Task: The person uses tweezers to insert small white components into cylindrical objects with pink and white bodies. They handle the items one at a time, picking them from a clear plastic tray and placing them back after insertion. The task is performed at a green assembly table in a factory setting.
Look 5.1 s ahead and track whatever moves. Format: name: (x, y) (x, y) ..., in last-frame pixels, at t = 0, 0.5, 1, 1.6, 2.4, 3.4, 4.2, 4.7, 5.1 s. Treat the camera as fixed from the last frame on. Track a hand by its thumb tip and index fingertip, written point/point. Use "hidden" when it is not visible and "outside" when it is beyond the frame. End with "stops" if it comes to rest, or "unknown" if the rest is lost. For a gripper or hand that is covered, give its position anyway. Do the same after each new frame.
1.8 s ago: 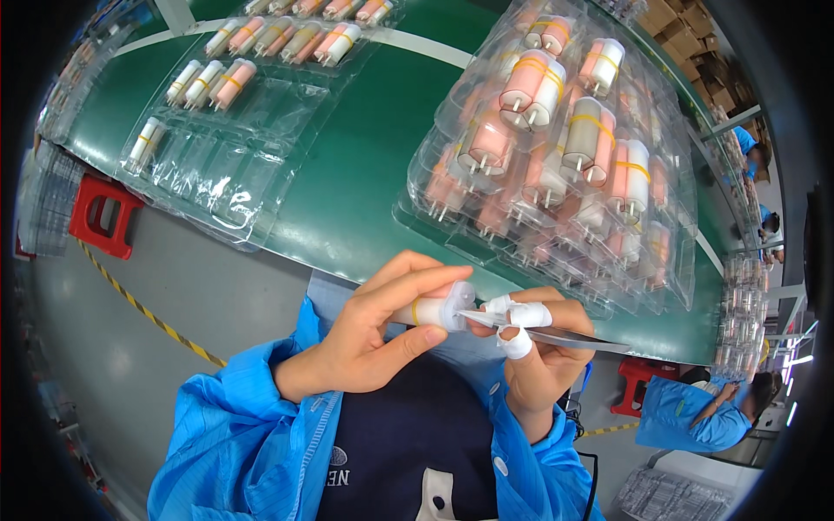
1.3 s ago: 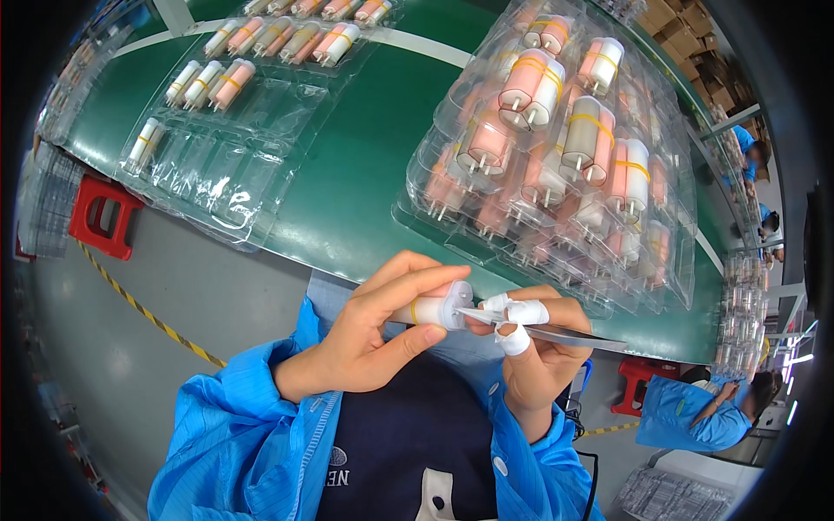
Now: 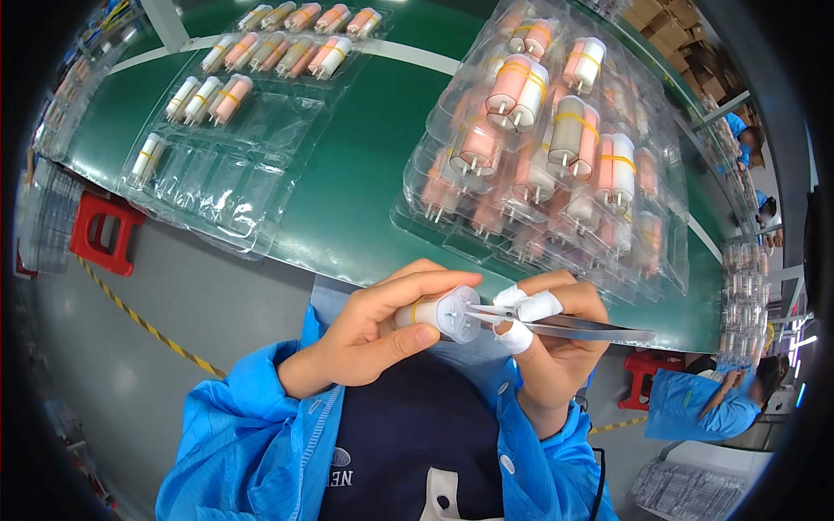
metal tweezers: (554, 324) (551, 326) (543, 326) (537, 327) (565, 327) (548, 327) (544, 329) (540, 324) (546, 308)
left hand: (440, 338)/(475, 279) (433, 342)/(463, 281) (430, 339)/(460, 285) (430, 341)/(455, 286) (439, 341)/(456, 277) (442, 329)/(449, 281) (446, 336)/(453, 283) stops
right hand: (496, 327)/(525, 305) (497, 326)/(514, 298) (490, 324)/(501, 301) (484, 322)/(488, 306) (516, 335)/(542, 301) (495, 321)/(506, 301) (492, 322)/(502, 306) (481, 317)/(490, 300) (486, 307)/(492, 296)

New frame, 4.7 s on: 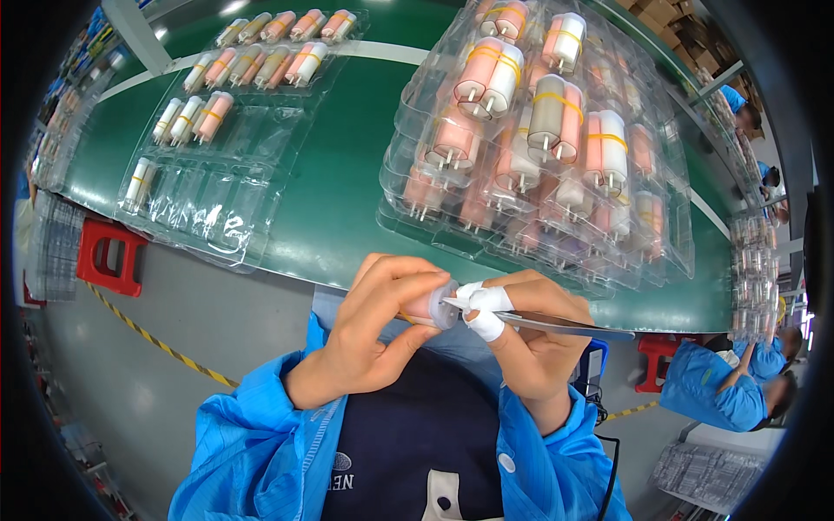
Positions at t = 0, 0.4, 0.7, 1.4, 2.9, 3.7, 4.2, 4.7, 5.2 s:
metal tweezers: (534, 320) (540, 303) (539, 312) (556, 307) (550, 294) (556, 320) (552, 334) (546, 322) (544, 321)
banded bundle of pink, white and gray cylinders: (426, 303) (424, 302) (424, 301) (427, 307) (430, 321) (433, 299) stops
left hand: (434, 331)/(443, 279) (433, 329)/(446, 280) (439, 334)/(438, 271) (436, 340)/(439, 277) (439, 343)/(450, 293) (429, 341)/(424, 260) (441, 323)/(443, 269) stops
right hand: (472, 316)/(480, 298) (477, 306)/(482, 294) (484, 309)/(494, 288) (499, 308)/(512, 283) (489, 306)/(485, 295) (499, 321)/(510, 297) (497, 326)/(508, 301) (486, 318)/(497, 293) (487, 315)/(496, 294)

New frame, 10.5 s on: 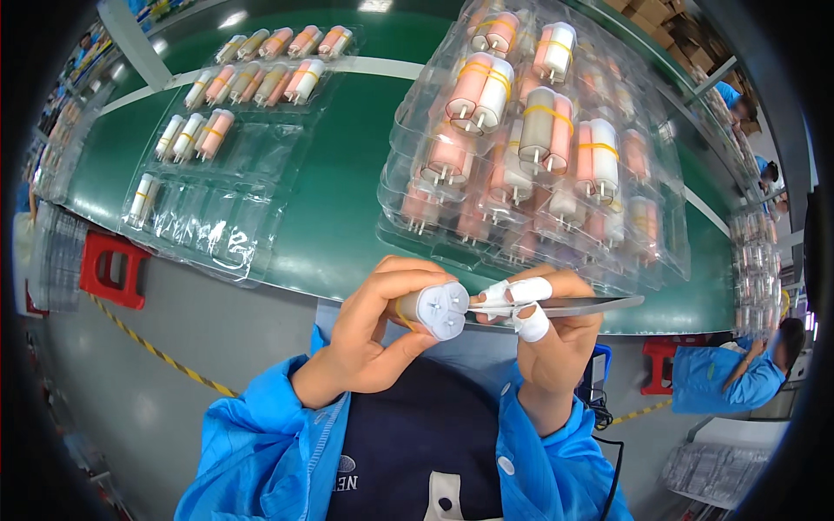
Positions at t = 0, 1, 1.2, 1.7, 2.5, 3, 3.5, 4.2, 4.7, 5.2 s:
metal tweezers: (555, 306) (548, 325) (560, 321) (557, 329) (585, 350) (574, 338) (564, 328) (543, 330) (543, 327) (555, 325)
banded bundle of pink, white and gray cylinders: (429, 309) (431, 303) (436, 316) (435, 320) (659, 176) hidden hidden (641, 186) stops
left hand: (437, 336)/(436, 277) (435, 339)/(443, 266) (436, 348)/(443, 278) (441, 350)/(447, 284) (654, 221)/(672, 145) (665, 255)/(662, 178) unknown
right hand: (512, 314)/(515, 294) (504, 333)/(509, 307) (511, 321)/(521, 294) (501, 321)/(507, 303) (540, 343)/(549, 327) (546, 335)/(553, 321) (510, 325)/(517, 311) stops

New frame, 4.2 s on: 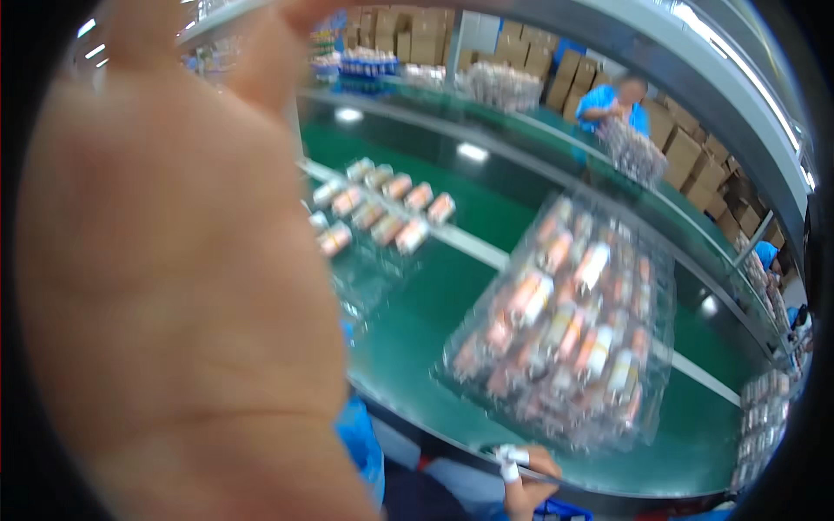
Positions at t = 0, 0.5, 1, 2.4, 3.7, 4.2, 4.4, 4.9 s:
metal tweezers: (528, 472) (530, 470) (539, 470) (539, 470) (535, 461) (551, 455) (537, 455) (535, 467)
banded bundle of pink, white and gray cylinders: (258, 248) (258, 248) hidden (454, 435) (450, 441) (452, 438) (450, 433) (460, 437)
left hand: (83, 318)/(53, 115) (154, 269)/(77, 161) (272, 236)/(261, 205) (458, 462)/(477, 415) (454, 467)/(480, 426) (455, 463)/(475, 420) (459, 462)/(469, 414) (458, 457)/(480, 415)
right hand: (502, 463)/(513, 454) (503, 462)/(513, 453) (506, 461)/(513, 455) (494, 469)/(513, 451) (491, 452)/(498, 440) (507, 451)/(515, 431) (496, 456)/(510, 432) (494, 459)/(509, 438)

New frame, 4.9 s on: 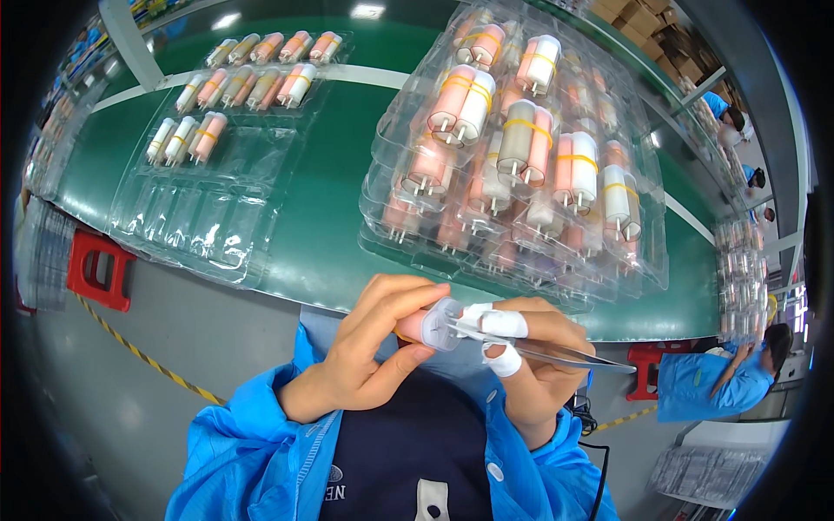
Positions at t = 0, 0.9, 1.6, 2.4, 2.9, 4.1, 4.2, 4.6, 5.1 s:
metal tweezers: (541, 349) (527, 342) (539, 329) (538, 327) (537, 308) (528, 344) stops
left hand: (434, 351)/(442, 287) (430, 344)/(439, 284) (430, 347)/(439, 284) (432, 351)/(439, 286) (429, 341)/(434, 283) (436, 345)/(424, 303) stops
right hand: (481, 348)/(492, 314) (469, 337)/(473, 315) (488, 329)/(493, 301) (480, 325)/(483, 305) (483, 313)/(482, 293) (473, 342)/(480, 316) stops

